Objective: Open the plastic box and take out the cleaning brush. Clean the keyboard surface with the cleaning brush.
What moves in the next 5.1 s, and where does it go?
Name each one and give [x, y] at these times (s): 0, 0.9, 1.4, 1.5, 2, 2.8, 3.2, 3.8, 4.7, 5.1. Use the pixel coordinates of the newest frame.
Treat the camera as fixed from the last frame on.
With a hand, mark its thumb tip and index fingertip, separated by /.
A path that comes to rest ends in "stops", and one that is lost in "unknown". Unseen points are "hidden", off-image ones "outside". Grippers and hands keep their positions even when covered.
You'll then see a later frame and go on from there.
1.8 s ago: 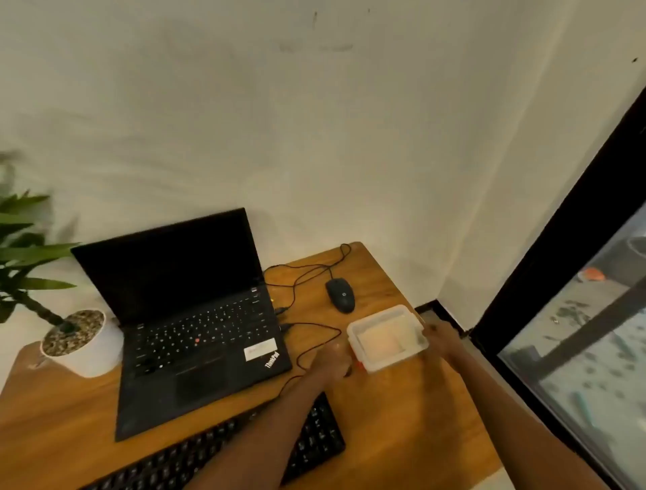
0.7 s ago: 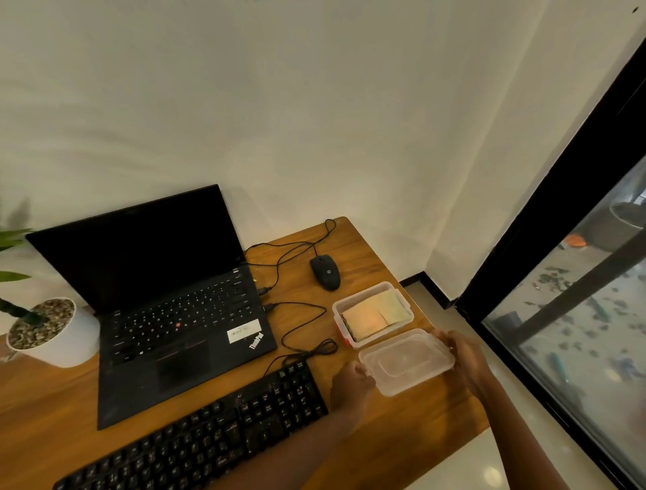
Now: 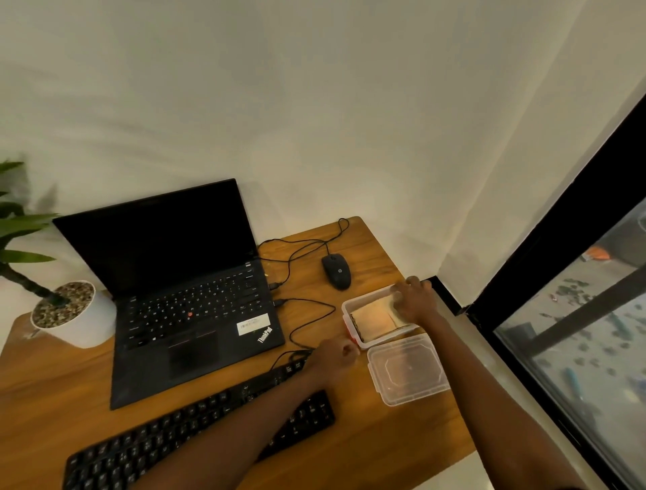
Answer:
folded beige cloth: [378, 317] [389, 315] [350, 279] [342, 286] [339, 293] [391, 317] [385, 317] [376, 317] stops
black and grey cleaning brush: hidden hidden [379, 321] [372, 321] [372, 315] [435, 306] [378, 313] [223, 408] [136, 414] [41, 433]
left hand: [356, 351]/[360, 353] [374, 315]/[372, 284] [349, 272]/[343, 264] [343, 275]/[337, 268] [334, 281]/[328, 275] [385, 308]/[387, 290] [354, 289]/[360, 299] [219, 406]/[222, 389] outside outside/[63, 486]
right hand: [393, 300]/[395, 290] [383, 299]/[377, 298] [382, 307]/[379, 299] [380, 318]/[372, 303] [375, 316]/[373, 301] [425, 311]/[443, 299] [364, 327]/[383, 297] [239, 419]/[237, 395] [136, 404]/[155, 392] [47, 443]/[55, 415]

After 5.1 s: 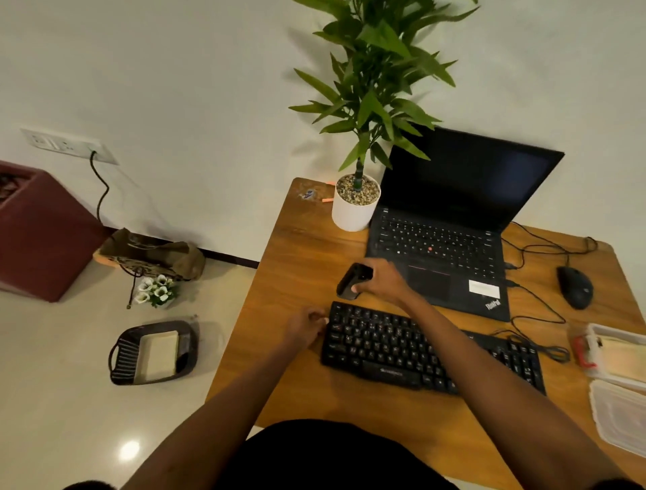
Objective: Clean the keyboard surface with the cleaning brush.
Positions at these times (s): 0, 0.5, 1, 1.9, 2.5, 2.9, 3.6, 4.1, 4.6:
black and grey cleaning brush: [354, 280] [362, 289] [364, 290] [348, 290] [347, 297] [349, 296] [360, 301] [365, 302] [366, 297]
right hand: [353, 289]/[354, 271] [363, 299]/[359, 281] [364, 299]/[360, 282] [348, 298]/[348, 281] [347, 305]/[345, 289] [346, 306]/[345, 285] [361, 311]/[360, 291] [364, 311]/[361, 288] [364, 305]/[366, 293]

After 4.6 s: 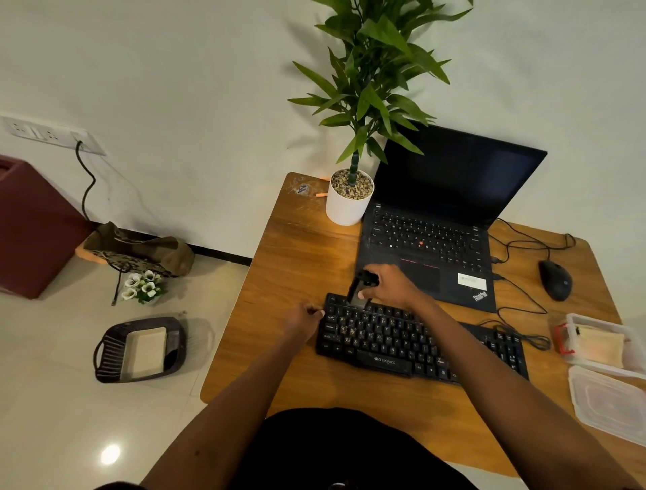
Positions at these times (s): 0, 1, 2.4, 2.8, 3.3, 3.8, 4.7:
black and grey cleaning brush: [361, 287] [381, 291] [385, 296] [389, 300] [401, 290] [406, 291] [398, 302]
right hand: [359, 295]/[361, 283] [380, 301]/[382, 289] [383, 305]/[384, 292] [388, 309]/[388, 297] [402, 300]/[400, 284] [407, 301]/[405, 286] [399, 312]/[397, 298]

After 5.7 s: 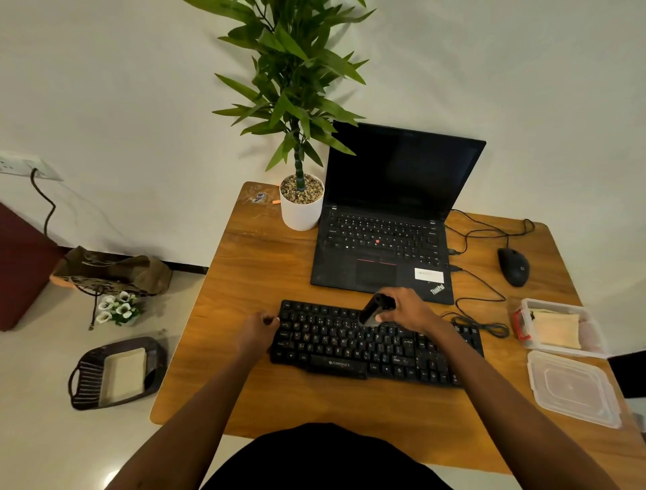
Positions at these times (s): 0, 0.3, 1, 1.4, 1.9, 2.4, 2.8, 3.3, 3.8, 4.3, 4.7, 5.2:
black and grey cleaning brush: [376, 308] [374, 302] [377, 292] [381, 300] [376, 304] [392, 311] [393, 298] [397, 305] [405, 307] [421, 309] [418, 317] [434, 304]
left hand: [276, 317]/[277, 320] [275, 318]/[276, 320] [275, 318]/[277, 321] [275, 318]/[278, 321] [276, 318]/[278, 320] [275, 319]/[276, 321] [275, 318]/[274, 323] [276, 318]/[278, 322] [275, 319]/[275, 322] [276, 319]/[276, 325] [276, 318]/[277, 324] [337, 314]/[328, 291]
right hand: [378, 318]/[375, 302] [377, 311]/[373, 295] [379, 302]/[377, 287] [382, 310]/[382, 297] [379, 314]/[377, 300] [393, 320]/[390, 304] [395, 309]/[391, 288] [398, 315]/[396, 296] [407, 318]/[404, 300] [422, 320]/[421, 302] [419, 328]/[415, 311] [431, 311]/[436, 299]

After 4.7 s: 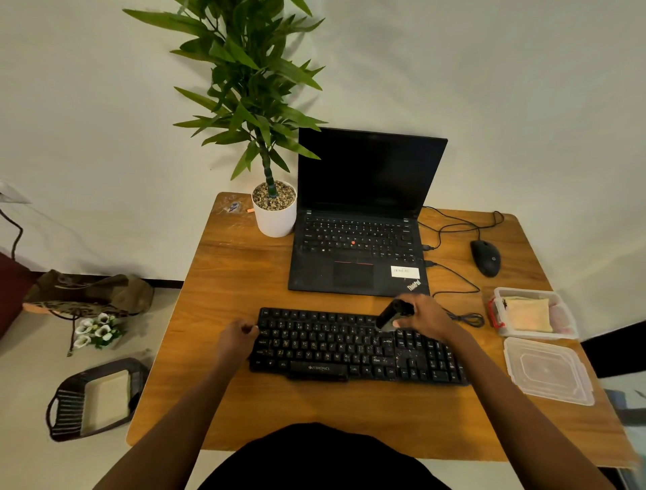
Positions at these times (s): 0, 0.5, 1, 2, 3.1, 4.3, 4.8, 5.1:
black and grey cleaning brush: [394, 314] [408, 300] [410, 312] [411, 305] [443, 317] [444, 309] [452, 306] [452, 314]
left hand: [255, 327]/[255, 332] [314, 317]/[304, 296] [358, 382]/[367, 313] [358, 381]/[372, 310] [359, 380]/[378, 311] stops
right hand: [395, 325]/[391, 308] [405, 307]/[410, 295] [405, 309]/[416, 304] [407, 305]/[417, 300] [440, 324]/[444, 309] [445, 319]/[443, 303] [450, 314]/[453, 300] [449, 321]/[451, 310]

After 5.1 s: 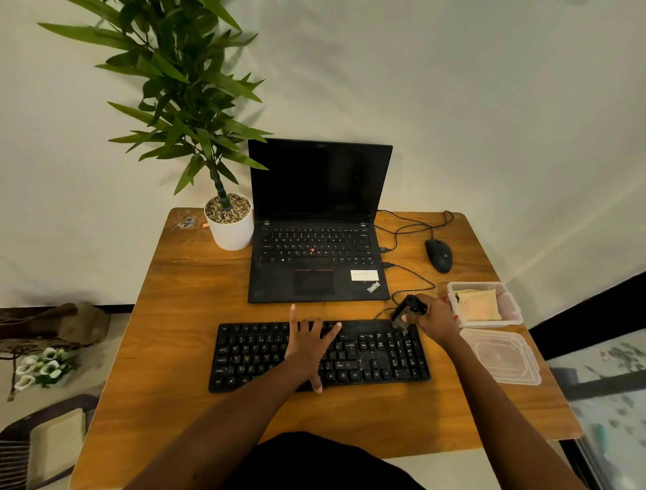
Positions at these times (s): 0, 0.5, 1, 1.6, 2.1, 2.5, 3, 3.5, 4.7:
black and grey cleaning brush: [408, 311] [408, 311] [409, 311] [418, 306] [432, 308] [430, 309] [419, 310] [415, 307] [398, 312]
left hand: [322, 386]/[339, 318] [321, 387]/[338, 318] [321, 387]/[338, 318] [322, 386]/[339, 318] [322, 386]/[339, 318] [322, 387]/[339, 318] [322, 386]/[339, 318] [321, 387]/[339, 318] [327, 380]/[324, 312]
right hand: [406, 319]/[407, 308] [407, 316]/[410, 306] [407, 313]/[413, 306] [413, 313]/[417, 300] [426, 310]/[437, 305] [424, 309]/[435, 305] [413, 309]/[424, 308] [410, 303]/[421, 302] [392, 305]/[409, 306]

